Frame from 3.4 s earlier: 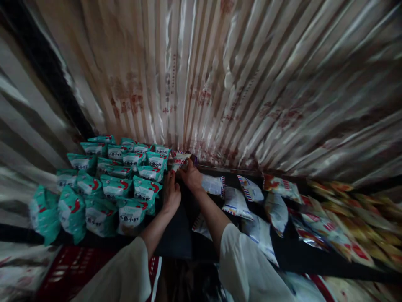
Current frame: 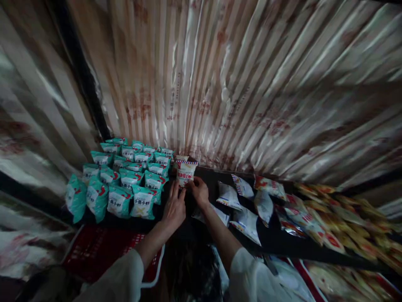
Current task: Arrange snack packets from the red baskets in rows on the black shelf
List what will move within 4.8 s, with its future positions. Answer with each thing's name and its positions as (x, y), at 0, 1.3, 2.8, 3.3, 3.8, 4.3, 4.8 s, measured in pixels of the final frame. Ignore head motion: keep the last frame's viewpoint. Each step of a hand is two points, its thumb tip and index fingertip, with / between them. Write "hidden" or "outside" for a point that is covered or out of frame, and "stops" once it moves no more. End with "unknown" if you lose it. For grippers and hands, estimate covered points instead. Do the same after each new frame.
white snack packet with striped edges: (217, 216) (204, 211) (187, 215) (182, 186) stops
left hand: (181, 202)/(186, 188) (188, 215)/(190, 205) (176, 217)/(177, 209) (176, 212)/(177, 198) (173, 210)/(176, 195) (173, 211)/(175, 197) (181, 221)/(183, 210)
right hand: (190, 180)/(190, 178) (204, 218)/(206, 206) (189, 219)/(189, 213) (184, 193)/(187, 185) (179, 190)/(182, 183) (207, 196)/(209, 186) (219, 205)/(215, 194)

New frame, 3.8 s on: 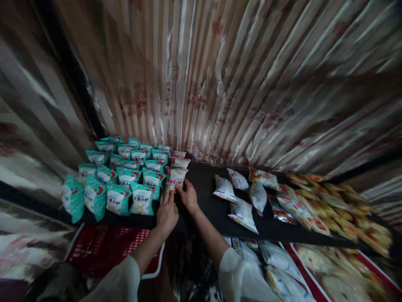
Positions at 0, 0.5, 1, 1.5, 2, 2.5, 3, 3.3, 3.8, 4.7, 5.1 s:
white snack packet with striped edges: (225, 189) (225, 189) (220, 189) (207, 227) (190, 215) (187, 201) (176, 191) (175, 189) stops
white snack packet with striped edges: (243, 215) (243, 215) (243, 215) (243, 215) (243, 215) (243, 215) (243, 215) (243, 215) (243, 215) (225, 222) (207, 244)
left hand: (172, 205)/(174, 190) (173, 206)/(174, 192) (180, 215)/(182, 204) (188, 231)/(189, 208) (183, 227)/(179, 211) (178, 217)/(173, 202) (170, 217)/(172, 201) (170, 217)/(171, 201) (170, 219)/(171, 200) (178, 233)/(182, 216) (192, 246)/(187, 219)
right hand: (178, 185)/(180, 178) (205, 190)/(207, 180) (217, 198)/(213, 188) (210, 228)/(201, 213) (202, 212)/(201, 194) (184, 217)/(185, 208) (174, 204)/(177, 193) (174, 202)/(177, 191) (190, 204)/(192, 194) (229, 223)/(224, 212) (220, 239)/(211, 230)

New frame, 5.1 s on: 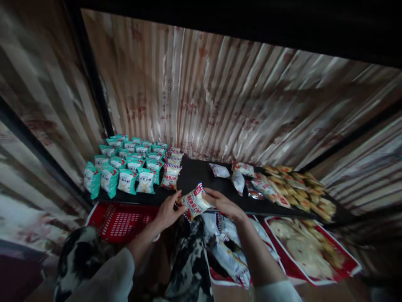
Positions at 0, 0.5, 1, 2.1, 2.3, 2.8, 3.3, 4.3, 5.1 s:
white snack packet with striped edges: (194, 202) (180, 197) (173, 186) (170, 182) (171, 181) (168, 181) stops
left hand: (184, 207)/(181, 191) (171, 205)/(171, 202) (163, 202)/(161, 192) (164, 198)/(163, 187) (164, 199)/(164, 187) (161, 203)/(163, 191) (162, 204)/(165, 191) (168, 206)/(172, 196) (185, 208)/(186, 199)
right hand: (201, 194)/(197, 194) (183, 202)/(182, 196) (174, 193)/(174, 188) (171, 190)/(174, 183) (171, 189)/(175, 182) (169, 188)/(172, 182) (169, 190)/(172, 182) (197, 188)/(196, 182) (205, 174)/(203, 168)

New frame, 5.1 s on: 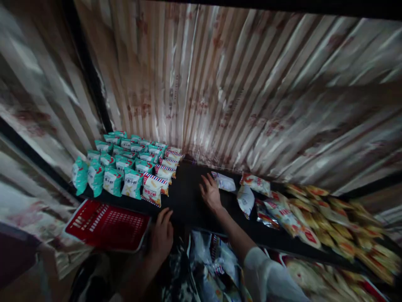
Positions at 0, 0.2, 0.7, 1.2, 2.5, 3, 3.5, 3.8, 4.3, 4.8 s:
white snack packet with striped edges: (224, 182) (224, 182) (224, 182) (224, 182) (224, 182) (224, 182) (224, 182) (224, 182) (204, 186) (198, 201)
left hand: (168, 222)/(173, 212) (177, 209)/(175, 197) (173, 199)/(170, 189) (174, 198)/(172, 189) (154, 206)/(165, 197) (159, 207)/(165, 198) (159, 206)/(165, 199) (158, 208)/(165, 199) (175, 211)/(185, 202) (186, 205)/(185, 197)
right hand: (201, 184)/(201, 176) (183, 181)/(181, 176) (175, 178)/(171, 175) unknown

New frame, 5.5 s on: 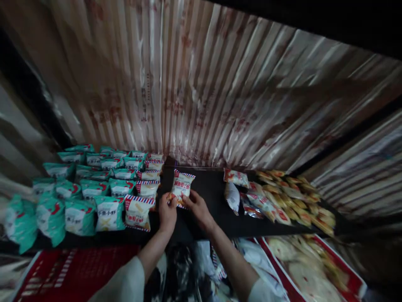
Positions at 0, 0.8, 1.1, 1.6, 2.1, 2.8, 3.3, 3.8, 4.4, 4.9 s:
white snack packet with striped edges: (182, 188) (174, 164) (171, 164) stops
white snack packet with striped edges: (232, 197) (232, 197) (232, 197) (232, 197) (223, 194) (199, 222) (189, 207) (181, 199) (177, 176) (173, 173)
left hand: (174, 197)/(171, 194) (175, 183)/(171, 175) (174, 183)/(170, 175) unknown
right hand: (183, 195)/(183, 191) (176, 173)/(178, 169) (174, 173)/(175, 168) (193, 181)/(195, 173) (223, 207)/(223, 194) (201, 226)/(199, 217) (198, 213)/(195, 211) (186, 211)/(186, 200) (177, 184)/(179, 179) (173, 182)/(175, 179)

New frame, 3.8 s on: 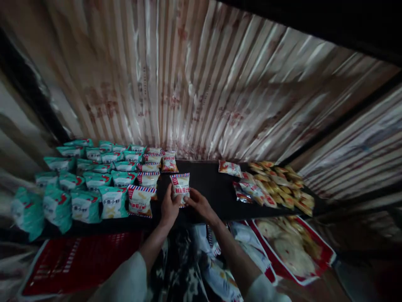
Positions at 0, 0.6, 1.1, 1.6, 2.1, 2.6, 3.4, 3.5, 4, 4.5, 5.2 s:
white snack packet with striped edges: (180, 188) (176, 168) (172, 166) stops
white snack packet with striped edges: hidden hidden hidden hidden hidden (213, 266) (192, 231) (189, 230) (177, 214) (181, 192) (172, 176)
left hand: (178, 195)/(171, 183) (173, 187)/(170, 176) (172, 185)/(169, 176) (173, 186)/(171, 177) (199, 233)/(205, 230) unknown
right hand: (185, 198)/(185, 189) (176, 175)/(178, 171) (173, 173)/(174, 171) (176, 176)/(180, 172) (209, 232)/(206, 228) (216, 277)/(213, 260) (202, 235)/(194, 223) (200, 233)/(192, 222) (185, 219)/(190, 206) (183, 201)/(186, 193) (173, 185)/(178, 177)

